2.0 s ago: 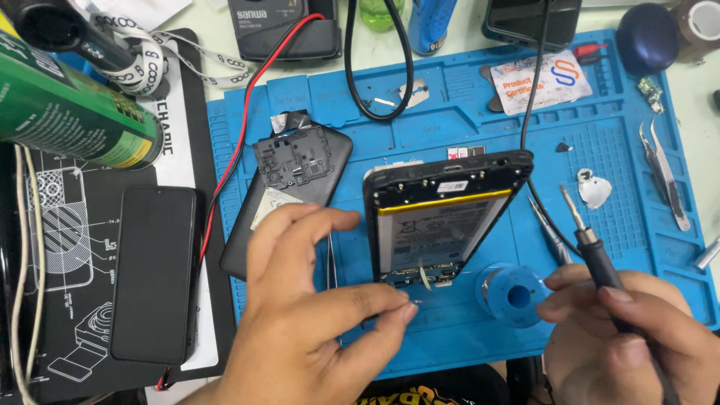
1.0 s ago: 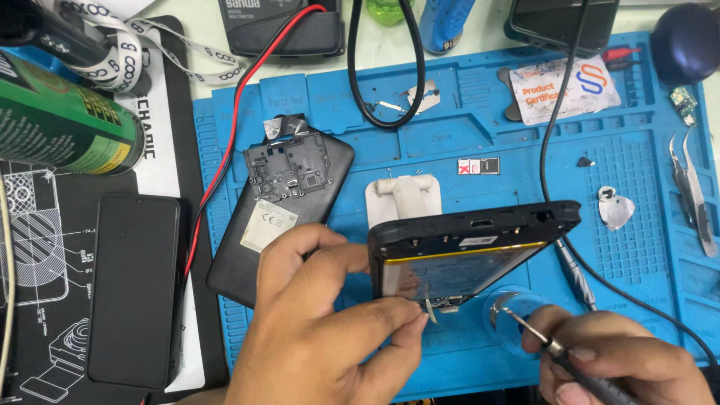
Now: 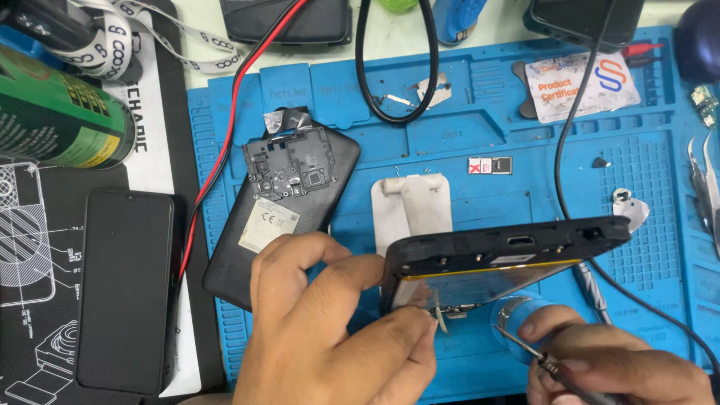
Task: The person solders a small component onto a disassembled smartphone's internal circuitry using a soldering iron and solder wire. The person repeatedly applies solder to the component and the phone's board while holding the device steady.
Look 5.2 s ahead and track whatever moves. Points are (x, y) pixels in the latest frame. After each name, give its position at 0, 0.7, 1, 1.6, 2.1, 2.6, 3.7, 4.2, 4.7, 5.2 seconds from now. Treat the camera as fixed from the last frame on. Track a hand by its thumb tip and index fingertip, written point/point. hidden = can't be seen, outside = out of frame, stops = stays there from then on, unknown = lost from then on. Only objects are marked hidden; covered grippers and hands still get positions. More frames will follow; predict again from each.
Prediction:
black-handled soldering iron: (565, 376) (541, 373) (537, 372) (535, 371) (528, 377) (537, 378) (544, 382) (545, 358) (534, 350) (535, 350)
left hand: (420, 342)/(415, 322) (425, 331)/(412, 319) (424, 334)/(411, 322) (424, 329)/(414, 322) (427, 334)/(417, 318) (433, 341)/(416, 326) (433, 340)/(417, 326) (433, 323)/(416, 322) stops
right hand: (555, 391)/(571, 355) (538, 376)/(538, 343) (528, 367)/(533, 342) (527, 363)/(533, 342) (510, 372)/(522, 348) (523, 371)/(533, 347) (527, 380)/(531, 357) (544, 366)/(541, 359) (533, 350)/(547, 341) (539, 364)/(547, 346)

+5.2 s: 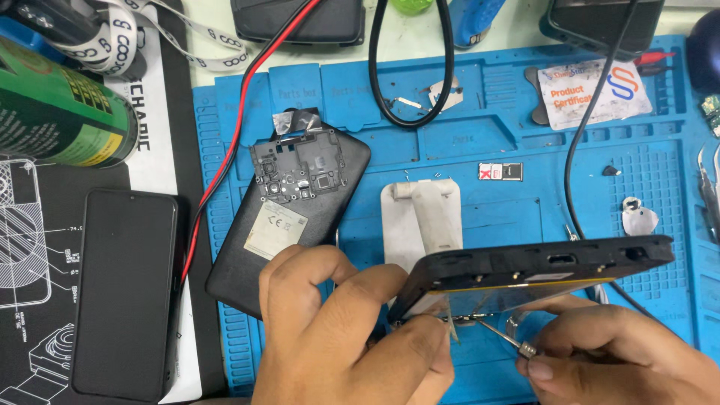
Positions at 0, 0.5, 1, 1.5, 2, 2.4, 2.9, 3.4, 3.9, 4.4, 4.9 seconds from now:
left hand: (443, 330)/(424, 330) (446, 334)/(426, 335) (448, 341)/(425, 339) (444, 335)/(425, 338) (444, 336)/(429, 332) (440, 334)/(428, 326) (439, 332)/(423, 333) (438, 335)/(422, 331) (446, 326)/(425, 333) (452, 335)/(425, 345) (452, 336)/(427, 343)
right hand: (541, 371)/(550, 353) (535, 363)/(538, 357) (527, 365)/(533, 354) (532, 365)/(536, 363) (525, 363)/(534, 359) (520, 364)/(527, 356) (526, 362)/(530, 362) (531, 370)/(536, 366) (538, 370)/(550, 355) stops

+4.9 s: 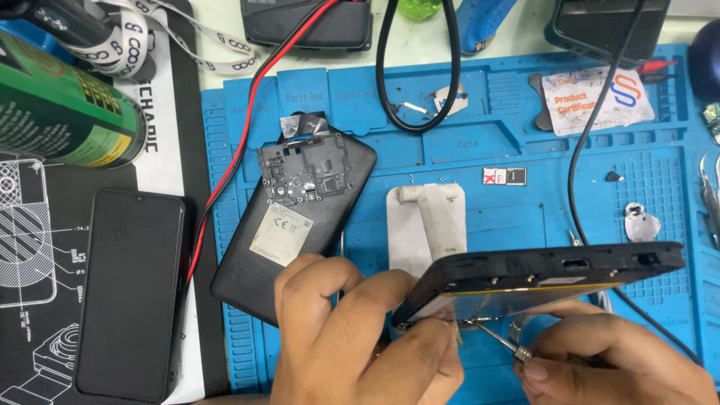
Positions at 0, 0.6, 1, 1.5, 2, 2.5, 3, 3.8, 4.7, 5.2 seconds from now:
black-handled soldering iron: (531, 359) (531, 360) (533, 362) (533, 362) (530, 361) (533, 361) (548, 366) (569, 383) (549, 384) (539, 390)
left hand: (457, 340)/(432, 347) (456, 342)/(432, 347) (457, 341)/(430, 350) (457, 340)/(432, 351) (455, 338)/(433, 340) (453, 335)/(432, 334) (450, 335)/(429, 334) (456, 330)/(431, 327) (452, 333)/(433, 331) (452, 337)/(428, 332)
right hand: (539, 373)/(548, 359) (534, 371)/(546, 360) (536, 372)/(549, 361) (535, 373)/(548, 359) (530, 371)/(542, 359) (536, 372)/(548, 360) (561, 374)/(564, 365) (584, 354)/(560, 335) (566, 350)/(539, 329) (557, 373)/(541, 333)

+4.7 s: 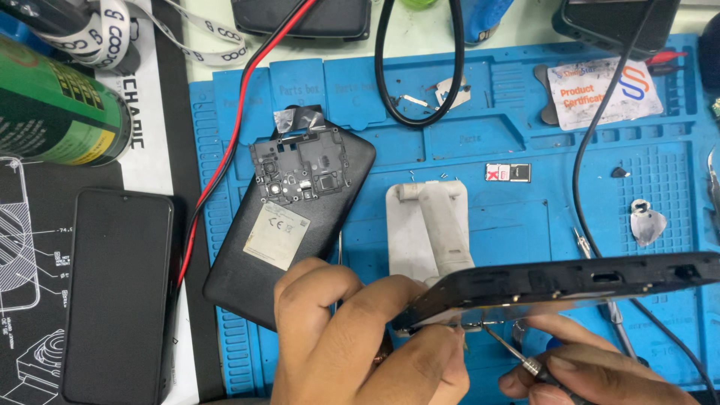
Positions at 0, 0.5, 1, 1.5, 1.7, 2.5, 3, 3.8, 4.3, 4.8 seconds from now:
black-handled soldering iron: (547, 379) (537, 384) (546, 385) (545, 383) (548, 382) (547, 382) (554, 392) (541, 386) stops
left hand: (454, 335)/(435, 335) (454, 339)/(430, 336) (456, 341)/(434, 339) (460, 335)/(435, 337) (461, 335)/(436, 339) (456, 347)/(430, 337) (461, 354)/(433, 339) (451, 358)/(429, 339) stops
right hand: (564, 345)/(537, 324) (555, 368)/(539, 328) (556, 371)/(547, 325) (576, 365)/(545, 328) (569, 356)/(549, 331) (566, 354)/(551, 332) (555, 354)/(542, 318) (532, 385)/(546, 361) (527, 382)/(540, 356) (526, 384)/(540, 358)

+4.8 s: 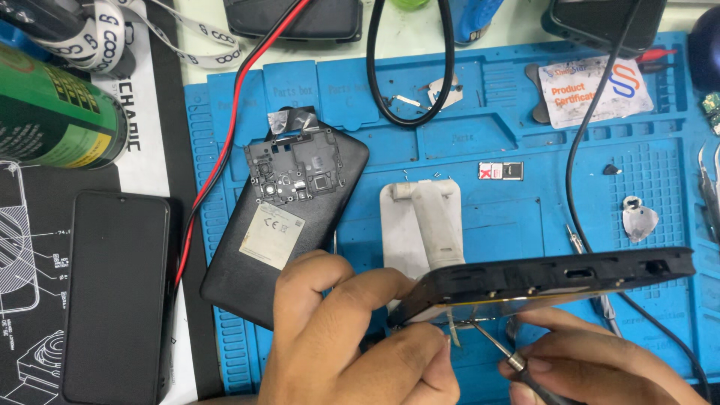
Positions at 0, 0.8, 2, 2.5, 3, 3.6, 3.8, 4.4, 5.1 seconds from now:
black-handled soldering iron: (536, 382) (545, 381) (548, 383) (548, 384) (573, 385) (561, 368) (559, 368) (560, 374) (550, 384)
left hand: (446, 355)/(426, 337) (443, 356)/(423, 337) (443, 353)/(421, 336) (447, 352)/(421, 336) (442, 359)/(423, 342) (441, 362)/(425, 345) (439, 363)/(425, 346) (442, 365)/(426, 346) (436, 372)/(430, 357)
right hand: (522, 380)/(536, 355) (529, 367)/(547, 354) (531, 365)/(550, 345) (530, 373)/(549, 359) (548, 382)/(548, 364) (545, 364)/(549, 357) (544, 366)/(547, 358) (545, 366)/(543, 360) (532, 371)/(557, 354)

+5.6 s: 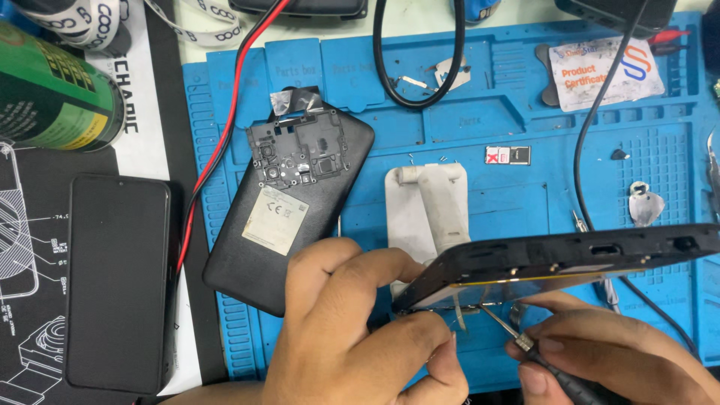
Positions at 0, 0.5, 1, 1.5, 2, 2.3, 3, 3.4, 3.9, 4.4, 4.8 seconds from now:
black-handled soldering iron: (549, 366) (551, 374) (616, 390) (637, 390) outside outside outside outside (647, 385) (594, 381) (580, 375)
thin piece of wire: (457, 321) (456, 322) (434, 348) (419, 404) outside outside outside (480, 400) (448, 325) (445, 325) (448, 331)
left hand: (435, 354)/(432, 331) (435, 352)/(430, 332) (422, 370)/(410, 349) outside/(401, 400) outside outside outside outside/(466, 401) (438, 342)/(426, 328) (451, 333)/(442, 316) (449, 337)/(438, 314)
right hand: (527, 352)/(558, 340) (540, 372)/(557, 356) (598, 366)/(623, 341) (624, 382)/(610, 371) outside/(564, 373) outside/(569, 379) (496, 390)/(571, 362) (513, 386)/(579, 358) (604, 365)/(632, 347) (561, 349)/(597, 341) (539, 343)/(563, 349)

